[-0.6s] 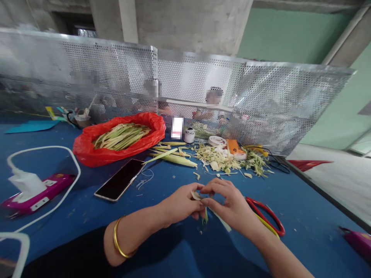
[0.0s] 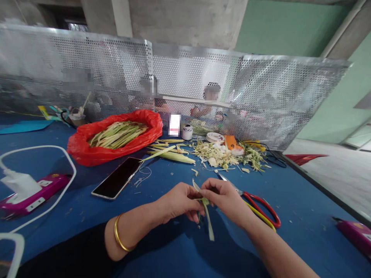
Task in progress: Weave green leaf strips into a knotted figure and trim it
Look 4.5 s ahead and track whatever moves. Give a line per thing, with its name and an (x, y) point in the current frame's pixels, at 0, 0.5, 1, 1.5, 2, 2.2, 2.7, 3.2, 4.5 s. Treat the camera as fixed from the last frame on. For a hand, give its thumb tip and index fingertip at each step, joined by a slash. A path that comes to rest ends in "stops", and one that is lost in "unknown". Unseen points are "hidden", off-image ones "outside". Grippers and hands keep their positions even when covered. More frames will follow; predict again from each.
woven green leaf strip figure: (205, 202) (206, 203) (208, 204) (203, 206) (206, 210) (207, 209) (207, 210) (196, 186) (197, 183)
left hand: (204, 211)/(207, 211) (200, 211)/(207, 215) (212, 201)/(209, 207) (210, 201)/(209, 207) (212, 205)/(207, 217) (216, 202)/(204, 215) (212, 205)/(205, 218) (199, 179)/(203, 186) (203, 180)/(200, 187)
right hand: (200, 191)/(203, 197) (200, 186)/(204, 194) (200, 188)/(205, 193) (200, 187)/(204, 193) (202, 184)/(206, 191) (202, 183)/(207, 189) (200, 185)/(204, 192) (211, 171)/(211, 179) (200, 186)/(204, 194)

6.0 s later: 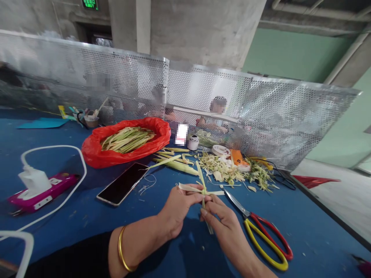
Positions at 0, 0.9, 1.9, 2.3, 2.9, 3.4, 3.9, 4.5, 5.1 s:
woven green leaf strip figure: (204, 192) (203, 193) (209, 213) (207, 217) (210, 219) (212, 214) (208, 214) (212, 220) (212, 219)
left hand: (209, 197)/(203, 188) (209, 194)/(206, 196) (216, 216)/(212, 218) (213, 220)/(203, 226) (216, 219)/(209, 230) (218, 211)/(215, 222) (211, 211)/(211, 214) (223, 225)/(215, 224) (221, 216)/(215, 224)
right hand: (202, 209)/(205, 225) (211, 200)/(210, 215) (212, 194)/(213, 205) (206, 205)/(205, 208) (209, 199)/(216, 209) (213, 194)/(218, 206) stops

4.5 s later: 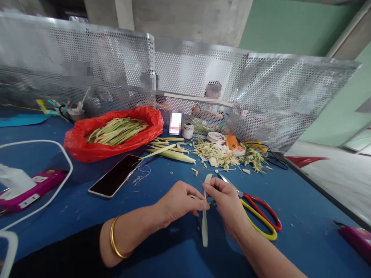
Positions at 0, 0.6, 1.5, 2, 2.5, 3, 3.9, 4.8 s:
woven green leaf strip figure: (205, 204) (205, 203) (202, 186) (202, 194) (194, 179) (195, 176) (198, 180) (201, 185)
left hand: (215, 207)/(208, 207) (213, 199)/(208, 207) (206, 181)/(207, 189) (213, 194)/(207, 196) (199, 171)/(200, 181) (200, 176)/(200, 174) (202, 182)/(197, 179) (208, 184)/(206, 183)
right hand: (203, 183)/(210, 194) (204, 182)/(210, 192) (208, 177)/(208, 181) (206, 179)/(207, 184) (199, 184)/(202, 198) (212, 175)/(208, 175) (203, 183)/(198, 182) (205, 180)/(202, 179)

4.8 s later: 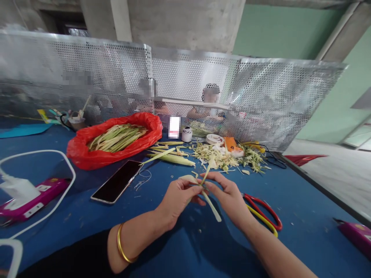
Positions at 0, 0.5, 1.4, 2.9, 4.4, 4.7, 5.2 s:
woven green leaf strip figure: (201, 187) (211, 193) (203, 197) (200, 191) (201, 187) stops
left hand: (207, 186)/(205, 185) (193, 171)/(194, 175) (204, 196)/(204, 201) (206, 189)/(204, 193) (201, 188)/(206, 184) (207, 186)/(203, 179) (207, 187)/(204, 185)
right hand: (205, 183)/(202, 182) (213, 175)/(212, 181) (213, 181)/(215, 187) (207, 190)/(205, 194) (204, 184)/(207, 194) (201, 185)/(204, 189) (202, 182)/(203, 191)

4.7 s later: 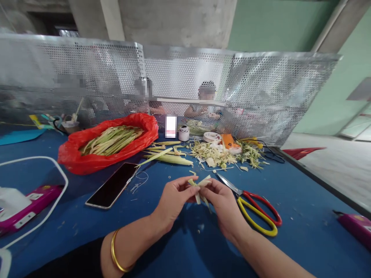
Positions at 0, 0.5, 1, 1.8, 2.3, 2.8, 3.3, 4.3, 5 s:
woven green leaf strip figure: (199, 188) (199, 188) (195, 189) (190, 182) (197, 188) (199, 187) (196, 186) (198, 189) (199, 193)
left hand: (204, 186)/(201, 179) (203, 187)/(201, 185) (201, 186)/(200, 184) (192, 178)/(190, 176) (202, 190)/(198, 186) (205, 192)/(202, 191) (198, 185)/(191, 182) (199, 192)/(193, 190) (200, 196)/(197, 193)
right hand: (198, 186)/(201, 189) (198, 183)/(201, 192) (198, 183)/(201, 190) (201, 194)/(188, 188) (204, 183)/(203, 190) (202, 184)/(207, 193) (206, 183)/(205, 183) (199, 186)/(204, 192) (199, 194)/(206, 198)

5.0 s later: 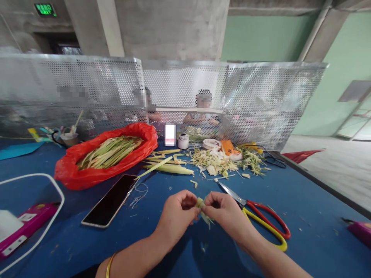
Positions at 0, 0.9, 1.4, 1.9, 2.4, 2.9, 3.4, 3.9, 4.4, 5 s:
woven green leaf strip figure: (202, 206) (202, 208) (204, 218) (203, 213) (205, 215) (208, 217) (211, 228) (212, 225) (204, 207) (202, 205)
left hand: (204, 209)/(200, 206) (197, 213)/(202, 205) (197, 216)/(199, 199) (196, 220)/(206, 204) (203, 219)/(210, 208) (204, 222)/(211, 212) (212, 231)/(217, 231) (216, 234)/(210, 225) (208, 214)/(206, 214) (205, 207)/(200, 210)
right hand: (203, 207)/(209, 211) (202, 208)/(203, 203) (202, 208)/(201, 209) (202, 204)/(204, 208) (205, 200)/(205, 203) (206, 199)/(207, 204) (205, 197)/(208, 203) (205, 193)/(207, 199) (202, 195)/(204, 203) (205, 196)/(205, 202)

